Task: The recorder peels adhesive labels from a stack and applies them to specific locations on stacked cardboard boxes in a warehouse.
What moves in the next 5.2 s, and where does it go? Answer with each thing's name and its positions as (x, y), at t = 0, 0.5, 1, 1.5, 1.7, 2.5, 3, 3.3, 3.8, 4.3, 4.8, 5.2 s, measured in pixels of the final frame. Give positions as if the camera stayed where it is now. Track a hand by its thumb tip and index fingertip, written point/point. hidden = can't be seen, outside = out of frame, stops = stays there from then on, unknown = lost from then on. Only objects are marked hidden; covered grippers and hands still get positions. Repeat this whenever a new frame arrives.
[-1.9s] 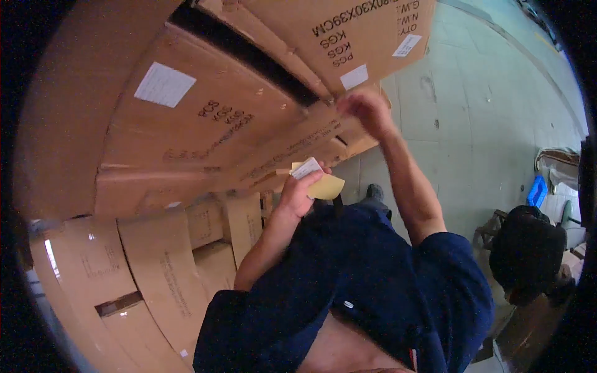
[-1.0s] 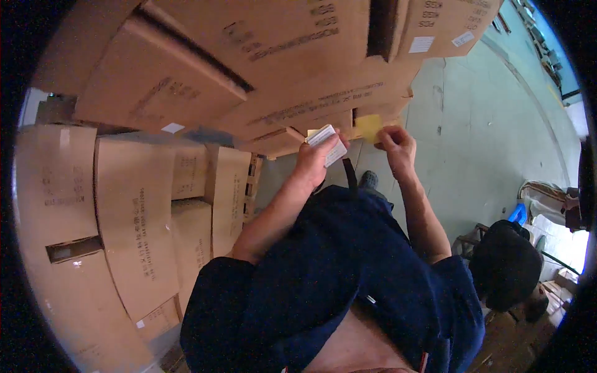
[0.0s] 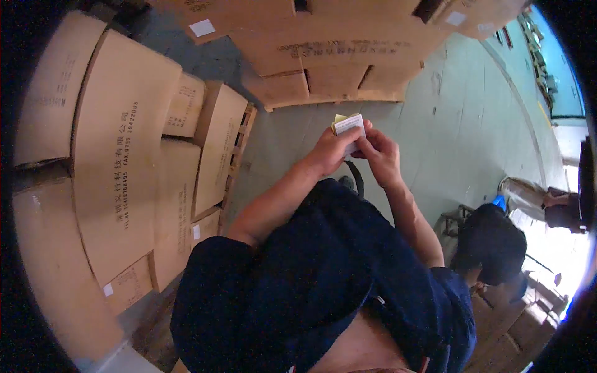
stack of white labels with yellow backing: (349, 129) (360, 144) (350, 137) (351, 132) (351, 128) (353, 131) (354, 127) (354, 127) (354, 126) (366, 135) (362, 134) (375, 147)
left hand: (358, 131)/(367, 124) (371, 145)/(374, 140) (364, 140)/(365, 136) (365, 135)/(364, 129) (362, 132)/(360, 125) (361, 130)/(356, 123) (360, 128)/(357, 122) (361, 130)/(359, 123) (357, 130)/(354, 122) (371, 143)/(372, 138) (370, 139)/(362, 130) (383, 163)/(389, 156)
right hand: (360, 138)/(358, 132) (380, 148)/(382, 136) (374, 148)/(376, 136) (372, 144)/(375, 134) (374, 145)/(378, 131) (381, 146)/(382, 134) (376, 147)/(381, 134) (376, 149)/(382, 135) (380, 150)/(386, 137) (378, 153)/(386, 141) (382, 155)/(389, 144) (391, 160)/(392, 155)

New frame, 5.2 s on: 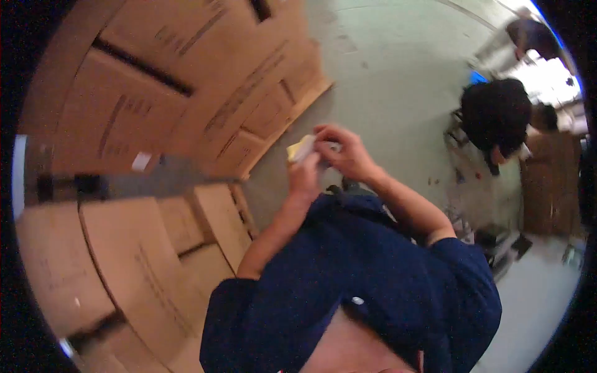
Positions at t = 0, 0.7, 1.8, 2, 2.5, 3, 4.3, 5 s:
stack of white labels with yellow backing: (301, 148) (287, 170) (258, 199) (242, 209) (242, 168) (236, 152) (273, 187) (248, 172)
white printed adhesive label: hidden (296, 190) (246, 219) (223, 194) (232, 158) (229, 153) hidden (228, 152)
yellow backing sheet: hidden hidden (261, 205) (258, 205) hidden hidden hidden (268, 154)
left hand: (318, 152)/(321, 143) (295, 164)/(302, 158) (267, 198)/(270, 191) (247, 203)/(247, 200) (243, 168)/(241, 166) (237, 155)/(233, 151) (273, 185)/(272, 183) (250, 165)/(251, 161)
right hand: (319, 145)/(318, 141) (313, 175)/(304, 170) (266, 204)/(257, 205) (245, 177)/(242, 174) (242, 147)/(242, 145) (239, 143)/(240, 140) (237, 146)/(234, 146) (269, 148)/(268, 146)

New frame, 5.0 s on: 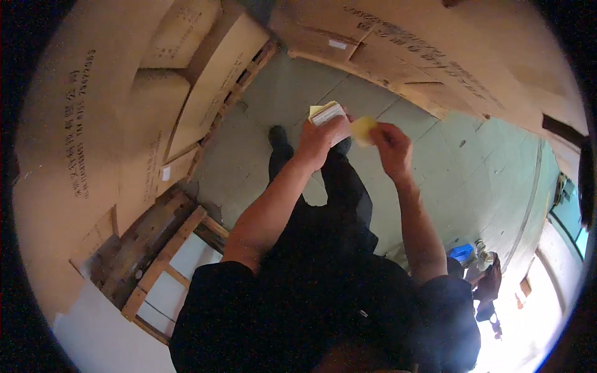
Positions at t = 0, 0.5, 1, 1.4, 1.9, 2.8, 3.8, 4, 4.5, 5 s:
stack of white labels with yellow backing: (327, 116) (369, 153) (328, 186) (320, 196) (329, 200) (333, 201) (329, 201) (328, 200) (325, 199) (321, 197)
left hand: (342, 120)/(344, 110) (384, 168)/(387, 141) (336, 198)/(352, 189) (333, 207)/(341, 197) (343, 210)/(346, 204) (347, 210)/(346, 203) (340, 208)/(339, 199) (340, 206)/(339, 195) (336, 219)/(348, 200) (334, 213)/(342, 206)
right hand: (373, 132)/(373, 125) (385, 172)/(379, 156) (335, 204)/(338, 186) (337, 224)/(345, 207) (348, 227)/(355, 212) (348, 223)/(355, 206) (341, 222)/(352, 203) (341, 221)/(351, 205) (345, 212)/(352, 201) (336, 231)/(336, 229)

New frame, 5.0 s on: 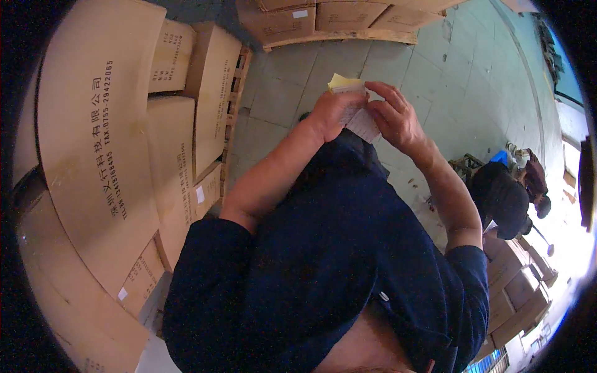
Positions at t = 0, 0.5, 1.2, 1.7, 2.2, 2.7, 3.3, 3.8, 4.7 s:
stack of white labels with yellow backing: (347, 90) (351, 96) (341, 63) (367, 20) (361, 20) (346, 65) (354, 74) (351, 70) (391, 60)
white printed adhesive label: (364, 124) (368, 134) (388, 37) (372, 16) (370, 16) hidden hidden (372, 9) (372, 9)
yellow backing sheet: hidden hidden (355, 73) (355, 73) (354, 72) (354, 71) (366, 75) (367, 74) (410, 66)
left hand: (364, 96)/(368, 92) (365, 109)/(366, 103) (349, 66)/(344, 65) (368, 22)/(367, 16) (357, 24)/(358, 16) (351, 68)/(346, 64) (360, 74)/(356, 71) (361, 70)/(356, 67) (407, 63)/(406, 54)
right hand: (374, 110)/(372, 103) (371, 120)/(368, 111) (396, 34)/(397, 34) (375, 16)/(377, 15) (377, 14)/(378, 14) (361, 17)/(357, 14) (363, 22)/(358, 16) (378, 74)/(371, 67) (414, 76)/(407, 71)

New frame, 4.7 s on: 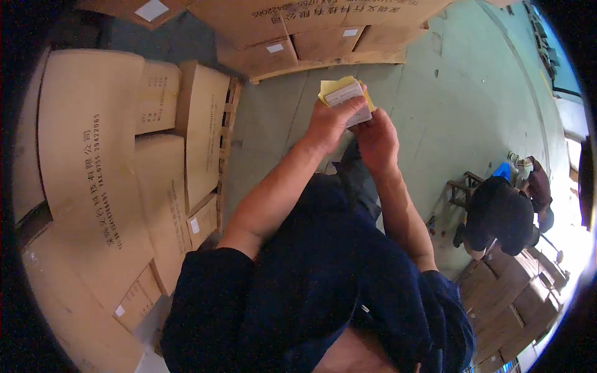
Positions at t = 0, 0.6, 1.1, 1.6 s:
stack of white labels with yellow backing: (345, 98) (403, 87) (426, 111) (414, 121)
left hand: (361, 99)/(362, 88) (417, 88)/(415, 76) (437, 113)/(436, 106) (420, 133)/(430, 121)
right hand: (373, 112)/(366, 106) (417, 100)/(405, 96) (432, 92)/(421, 80) (423, 95)/(412, 90)

